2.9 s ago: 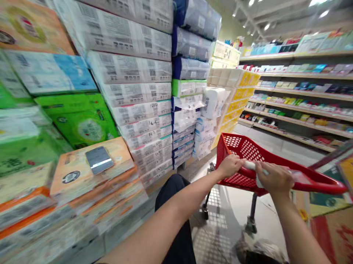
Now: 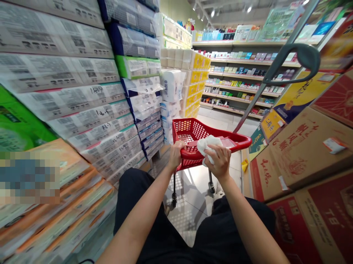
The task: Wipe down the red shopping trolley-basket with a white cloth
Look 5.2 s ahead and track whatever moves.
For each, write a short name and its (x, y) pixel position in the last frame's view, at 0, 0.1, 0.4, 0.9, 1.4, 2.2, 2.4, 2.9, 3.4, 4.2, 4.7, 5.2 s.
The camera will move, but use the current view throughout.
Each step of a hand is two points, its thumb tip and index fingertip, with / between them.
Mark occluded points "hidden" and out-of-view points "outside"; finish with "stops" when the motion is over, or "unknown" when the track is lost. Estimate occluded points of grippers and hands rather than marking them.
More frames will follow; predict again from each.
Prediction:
white cloth: (208, 146) (209, 145) (212, 144) (202, 147) (196, 148) (194, 147) (199, 147) (200, 147) (215, 144) (221, 144) (195, 150) (224, 145)
left hand: (180, 143)/(184, 153) (180, 143)/(184, 153) (185, 144)/(190, 152) (184, 143)/(189, 152) (185, 144)/(189, 151) (187, 147)/(190, 152) (186, 144)/(190, 152) (185, 143)/(189, 152) (186, 145)/(192, 151) (190, 165)/(191, 151) stops
right hand: (207, 155)/(204, 152) (207, 154)/(204, 151) (208, 153)/(206, 150) (200, 156)/(198, 152) (189, 155)/(188, 152) (186, 155)/(185, 152) (195, 157)/(193, 153) (196, 154)/(194, 149) (214, 154)/(211, 146) (221, 156)/(218, 149) (191, 163)/(185, 156) (223, 158)/(221, 150)

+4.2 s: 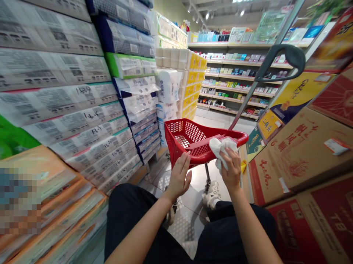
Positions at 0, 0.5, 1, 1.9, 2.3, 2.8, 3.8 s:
white cloth: (222, 148) (195, 155) (225, 149) (221, 148) (195, 153) (224, 152) (217, 147)
right hand: (222, 161)/(219, 153) (191, 170)/(185, 162) (225, 162)/(222, 154) (218, 162)/(216, 156) (192, 168)/(187, 161) (222, 165)/(219, 160) (216, 163)/(212, 152)

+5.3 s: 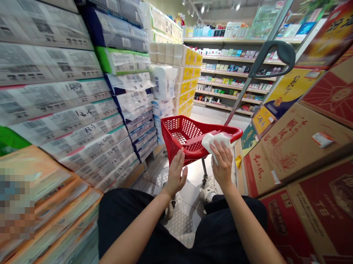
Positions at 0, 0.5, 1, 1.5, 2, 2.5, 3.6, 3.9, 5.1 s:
white cloth: (216, 141) (196, 149) (203, 148) (215, 143) (196, 149) (213, 144) (198, 149) (216, 144) (234, 140)
left hand: (186, 168)/(184, 153) (186, 168)/(185, 153) (185, 168)/(184, 153) (184, 167)/(185, 153) (184, 167)/(185, 154) (184, 167)/(185, 153) (184, 167)/(185, 153) (184, 166)/(185, 152) (214, 161)/(213, 144)
right hand: (214, 157)/(210, 146) (198, 166)/(189, 157) (200, 163)/(195, 151) (214, 159)/(209, 148) (197, 166)/(187, 157) (210, 159)/(206, 147) (199, 166)/(190, 158) (215, 159)/(211, 148) (232, 148)/(230, 137)

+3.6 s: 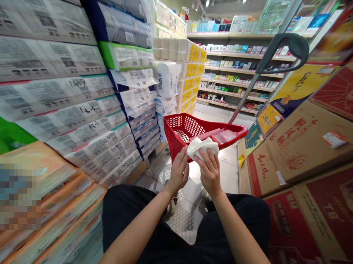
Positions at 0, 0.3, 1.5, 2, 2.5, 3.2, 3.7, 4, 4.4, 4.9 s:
red shopping trolley-basket: (194, 133) (194, 134) (196, 135) (196, 135) (195, 140) (186, 140) (185, 132) (185, 135) (186, 135) (185, 143)
white cloth: (202, 147) (221, 142) (239, 139) (231, 139) (228, 140) (215, 142) (196, 141) (218, 138) (201, 142) (212, 150)
left hand: (187, 165)/(189, 151) (187, 165)/(189, 151) (218, 160)/(218, 143) (211, 162)/(211, 144) (195, 164)/(197, 147) (174, 153)/(178, 141) (180, 154)/(184, 141) (176, 154)/(182, 141) (177, 159)/(182, 146) (175, 167)/(179, 153)
right hand: (203, 165)/(194, 156) (219, 157)/(215, 147) (237, 147)/(235, 136) (230, 149)/(226, 139) (227, 148)/(222, 139) (216, 153)/(209, 143) (189, 149)/(182, 138) (213, 147)/(208, 138) (193, 152)/(186, 141) (211, 160)/(203, 150)

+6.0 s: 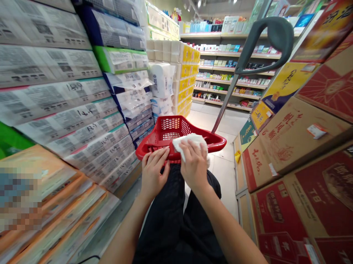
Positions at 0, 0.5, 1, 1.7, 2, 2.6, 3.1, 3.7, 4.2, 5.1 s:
white cloth: (191, 144) (210, 142) (185, 146) (208, 143) (208, 144) (192, 144) (208, 143) (185, 146) (190, 145) (182, 147)
left hand: (168, 161)/(172, 149) (168, 161)/(172, 149) (165, 161)/(171, 149) (166, 161)/(172, 149) (166, 161)/(171, 149) (163, 161)/(168, 150) (164, 161)/(169, 149) (166, 163)/(168, 148) (172, 170)/(165, 151) (172, 170)/(166, 151)
right hand: (184, 155)/(178, 144) (209, 150)/(203, 141) (181, 157)/(174, 147) (207, 152)/(201, 143) (206, 152)/(201, 144) (184, 154)/(180, 143) (207, 150)/(202, 141) (183, 158)/(176, 148) (183, 157)/(177, 146) (177, 161)/(170, 149)

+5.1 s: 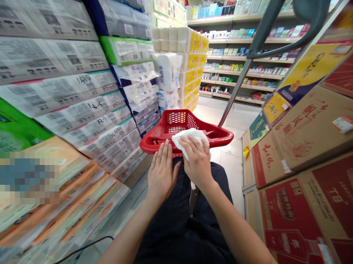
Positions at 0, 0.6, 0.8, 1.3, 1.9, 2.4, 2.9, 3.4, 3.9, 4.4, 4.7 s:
white cloth: (190, 139) (200, 144) (184, 149) (214, 146) (193, 147) (215, 146) (194, 148) (212, 146) (185, 149) (218, 145) (193, 150)
right hand: (184, 153)/(177, 142) (191, 161)/(191, 147) (180, 166)/(172, 155) (205, 160)/(209, 150) (191, 163)/(183, 155) (206, 162)/(208, 151) (184, 165)/(185, 153) (206, 161)/(202, 152) (177, 167)/(176, 155) (210, 161)/(208, 151) (185, 167)/(182, 155)

